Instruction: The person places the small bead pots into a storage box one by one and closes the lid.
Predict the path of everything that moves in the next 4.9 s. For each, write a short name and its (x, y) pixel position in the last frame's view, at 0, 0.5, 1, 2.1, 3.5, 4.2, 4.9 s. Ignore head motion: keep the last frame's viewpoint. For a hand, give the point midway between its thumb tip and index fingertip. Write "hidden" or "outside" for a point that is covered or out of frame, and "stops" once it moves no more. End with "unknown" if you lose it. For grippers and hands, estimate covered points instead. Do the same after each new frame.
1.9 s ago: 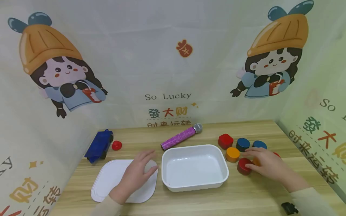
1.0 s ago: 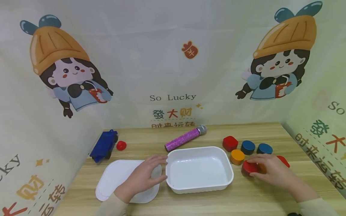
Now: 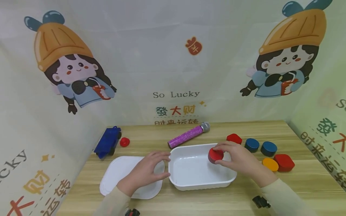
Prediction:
round red bead pot: (216, 156) (194, 159) (181, 161) stops
round orange bead pot: (270, 165) (270, 165) (270, 165) (270, 165) (269, 166) (269, 166) (259, 165)
right hand: (208, 153) (187, 156) (175, 158) (186, 158) (256, 162) (258, 165) (248, 161)

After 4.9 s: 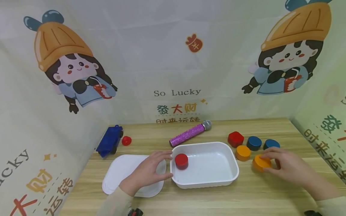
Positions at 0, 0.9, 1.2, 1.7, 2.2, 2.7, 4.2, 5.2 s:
round orange bead pot: (262, 163) (219, 162) (204, 166) (188, 172) (183, 175) stops
right hand: (250, 160) (212, 160) (198, 164) (182, 169) (178, 172) (179, 171) (247, 161) (275, 159)

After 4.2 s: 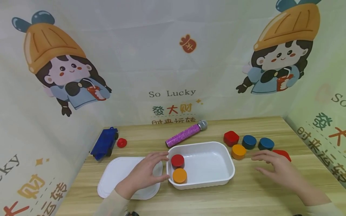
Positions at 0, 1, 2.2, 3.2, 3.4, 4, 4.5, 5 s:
square red bead pot: (282, 156) (280, 158) (269, 162) (214, 157) (204, 160) (192, 160) stops
right hand: (243, 160) (270, 157) (260, 160) (208, 155) (198, 158) (187, 157) (188, 157) (205, 149)

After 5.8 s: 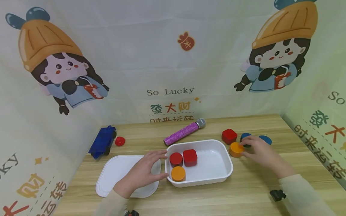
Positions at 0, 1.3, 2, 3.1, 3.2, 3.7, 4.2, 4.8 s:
round orange bead pot: (236, 149) (236, 146) (208, 162) (193, 172) stops
right hand: (231, 147) (226, 145) (203, 161) (188, 169) (188, 169) (203, 149) (219, 138) (220, 133)

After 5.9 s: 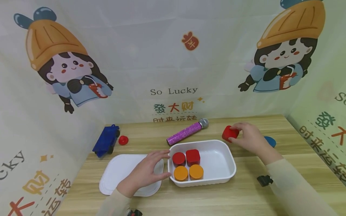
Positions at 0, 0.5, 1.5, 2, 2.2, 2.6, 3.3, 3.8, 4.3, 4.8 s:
square red bead pot: (230, 134) (218, 143) (207, 156) stops
round blue bead pot: (251, 140) (251, 140) (251, 140) (251, 140) (251, 140) (251, 140) (251, 141) (250, 141) (244, 143) (235, 144)
right hand: (222, 132) (211, 142) (200, 153) (207, 148) (216, 139) (234, 135) (240, 139) (239, 139) (234, 141) (227, 143)

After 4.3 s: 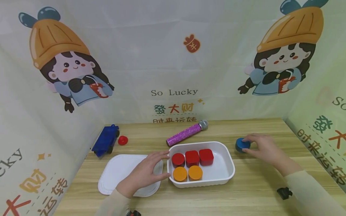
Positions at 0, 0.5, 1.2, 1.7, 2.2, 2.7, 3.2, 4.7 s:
round blue bead pot: (243, 145) (234, 145) (215, 166) (211, 170) stops
round blue bead pot: (267, 144) (267, 144) (267, 144) (267, 144) (267, 144) (267, 144) (267, 144) (256, 148)
right hand: (233, 143) (226, 145) (209, 163) (206, 167) (204, 169) (208, 161) (232, 142) (243, 145)

